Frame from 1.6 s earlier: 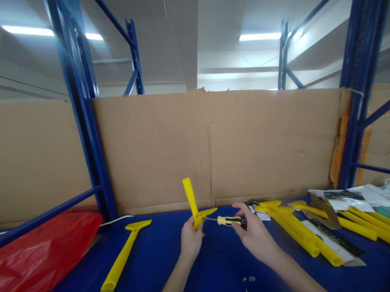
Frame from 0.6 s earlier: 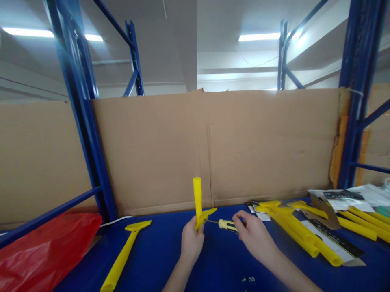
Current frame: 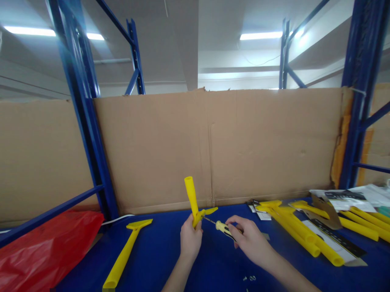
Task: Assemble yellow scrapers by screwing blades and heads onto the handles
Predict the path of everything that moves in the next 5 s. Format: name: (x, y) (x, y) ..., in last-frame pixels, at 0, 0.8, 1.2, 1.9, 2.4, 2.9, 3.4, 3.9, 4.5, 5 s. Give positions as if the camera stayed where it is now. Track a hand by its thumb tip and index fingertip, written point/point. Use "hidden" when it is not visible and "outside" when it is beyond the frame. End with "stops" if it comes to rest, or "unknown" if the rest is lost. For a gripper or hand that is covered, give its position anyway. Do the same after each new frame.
yellow scraper with blade: (194, 203) (197, 202) (193, 202) (201, 197) (226, 215) (229, 219) (253, 208) (273, 205) (287, 229) (287, 229)
yellow scraper handle: (127, 249) (127, 249) (127, 249) (127, 249) (127, 249) (127, 249) (127, 249) (128, 254) (158, 242) (187, 233)
cream and black screwdriver: (224, 229) (226, 228) (229, 226) (234, 234) (239, 241) stops
flat metal blade: (266, 236) (266, 236) (266, 236) (266, 236) (266, 236) (266, 236) (266, 236) (266, 236) (249, 233) (252, 221)
left hand: (199, 222)/(201, 217) (201, 220)/(203, 217) (204, 217)/(203, 216) (207, 218)/(204, 212) (207, 210)/(208, 216) (204, 205)/(208, 215) (163, 221)/(160, 218) (154, 227)/(150, 228) (167, 227)/(168, 218) (197, 209)/(187, 208)
right hand: (229, 223)/(225, 228) (230, 230)/(228, 231) (230, 227)/(230, 229) (238, 233)/(237, 231) (238, 218)/(235, 212) (240, 222)/(232, 215) (266, 223)/(257, 210) (281, 216)/(276, 213) (254, 230)/(247, 227) (259, 224)/(255, 228)

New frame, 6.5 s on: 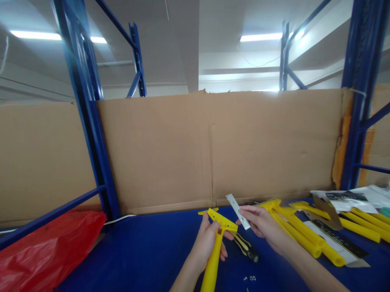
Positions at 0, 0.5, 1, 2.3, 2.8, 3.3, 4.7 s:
yellow scraper handle: (215, 251) (221, 255) (220, 258) (219, 254) (220, 254) (223, 254) (237, 246)
flat metal blade: (238, 211) (232, 222) (228, 223) (221, 216) (222, 216) (223, 217) (232, 205)
left hand: (221, 220)/(212, 212) (228, 227)/(223, 215) (228, 216)/(227, 220) (219, 211)/(220, 212) (219, 213)/(219, 214) (217, 210)/(217, 214) (208, 211)/(209, 214)
right hand: (238, 209)/(233, 210) (232, 219)/(237, 232) (230, 223)/(232, 233) (229, 214)/(231, 223) (230, 216)/(230, 223) (229, 218)/(231, 224) (229, 215)/(227, 222)

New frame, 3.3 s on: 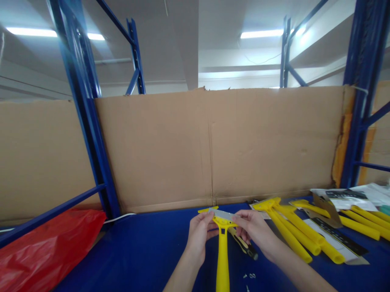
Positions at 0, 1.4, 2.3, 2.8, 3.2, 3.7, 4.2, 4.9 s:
yellow scraper handle: (223, 252) (237, 244) (238, 242) (238, 244) (238, 244) (238, 244) (236, 246) (232, 251)
flat metal blade: (223, 215) (232, 203) (233, 201) (233, 202) (233, 203) (233, 203) (231, 206) (227, 209)
yellow scraper head plate: (207, 210) (207, 210) (213, 216) (210, 230) (205, 223) (199, 213) (202, 207) (224, 217)
left hand: (216, 209)/(217, 213) (208, 210)/(209, 213) (213, 225)/(211, 212) (209, 228)/(205, 229) (199, 230)/(206, 214) (204, 208)/(191, 193) (205, 201)/(201, 201) (222, 211)/(218, 211)
right hand: (229, 216)/(231, 222) (229, 213)/(227, 221) (231, 210)/(229, 218) (230, 212)/(229, 220) (230, 212)/(229, 220) (230, 213)/(229, 221) (228, 216)/(226, 224) (223, 222)/(222, 230)

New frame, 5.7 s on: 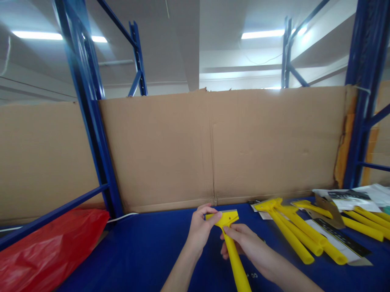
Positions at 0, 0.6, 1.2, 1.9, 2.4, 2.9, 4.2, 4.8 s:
yellow scraper handle: (233, 251) (240, 250) (242, 251) (252, 239) (252, 242) (251, 242) (246, 246) (248, 243)
flat metal blade: (225, 212) (223, 211) (223, 213) (241, 196) (239, 198) (237, 198) (227, 204) (232, 202)
yellow scraper head plate: (222, 218) (225, 216) (224, 218) (241, 202) (239, 202) (237, 204) (228, 210) (232, 208)
left hand: (221, 212)/(218, 213) (225, 218)/(220, 210) (227, 219)/(220, 215) (234, 245)/(233, 245) (250, 273)/(260, 273) (252, 287)/(259, 282) (223, 211)/(218, 205) (217, 218)/(224, 211)
right hand: (223, 225)/(223, 233) (227, 219)/(225, 230) (225, 220)/(226, 233) (240, 204)/(239, 214) (238, 204)/(238, 216) (237, 204)/(237, 217) (229, 212)/(229, 225) (233, 209)/(233, 222)

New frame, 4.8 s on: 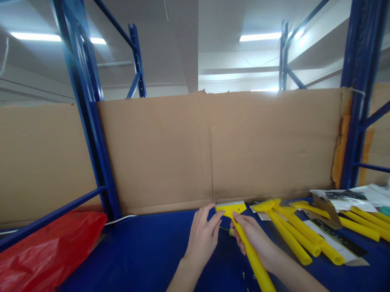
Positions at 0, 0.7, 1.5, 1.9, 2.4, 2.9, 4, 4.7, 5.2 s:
yellow scraper handle: (246, 244) (253, 245) (202, 190) (204, 192) (207, 194) (222, 195) (218, 198) (219, 197) (211, 198)
flat metal blade: (230, 204) (228, 209) (220, 211) (217, 212) (221, 214) hidden hidden hidden (228, 219)
yellow scraper head plate: (230, 209) (230, 214) (212, 207) (215, 209) (219, 213) (234, 216) (233, 217) (232, 216) (226, 216)
left hand: (216, 220)/(223, 212) (217, 224)/(226, 217) (213, 214)/(209, 214) (216, 216)/(211, 215) (220, 221)/(215, 218) (236, 225)/(231, 226) (237, 226)/(230, 225) (235, 225)/(229, 227) (229, 222)/(224, 221)
right hand: (231, 210)/(231, 224) (232, 214)/(230, 229) (250, 275)/(239, 279) (244, 263)/(241, 268) (232, 247)/(232, 254) (230, 224)/(228, 231) (230, 222)/(237, 228) (230, 223)/(240, 232) (233, 215)/(240, 227)

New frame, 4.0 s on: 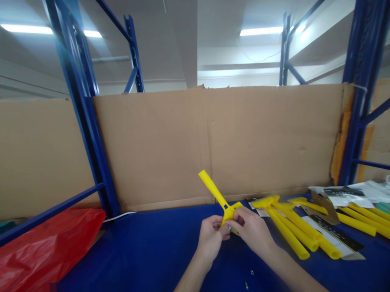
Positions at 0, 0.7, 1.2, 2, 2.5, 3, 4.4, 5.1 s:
yellow scraper handle: (217, 195) (218, 193) (210, 194) (189, 196) (193, 194) stops
cream and black screwdriver: (234, 229) (234, 229) (234, 229) (232, 216) (227, 221) (226, 222) (222, 220) (225, 216)
flat metal blade: hidden hidden (227, 215) (204, 211) (207, 212) (209, 211) hidden hidden
yellow scraper head plate: (232, 213) (231, 213) (224, 212) (202, 209) stops
left hand: (236, 222)/(229, 221) (234, 222)/(228, 223) (228, 219)/(223, 218) (201, 215)/(200, 213) (206, 217)/(203, 215) (206, 217)/(204, 216) (203, 215)/(201, 215) (201, 217)/(201, 215)
right hand: (229, 219)/(236, 224) (229, 220)/(239, 228) (232, 212)/(239, 223) (240, 217)/(233, 215) (234, 223)/(225, 221) (234, 225)/(224, 220) (231, 215)/(228, 212) (235, 215)/(232, 201)

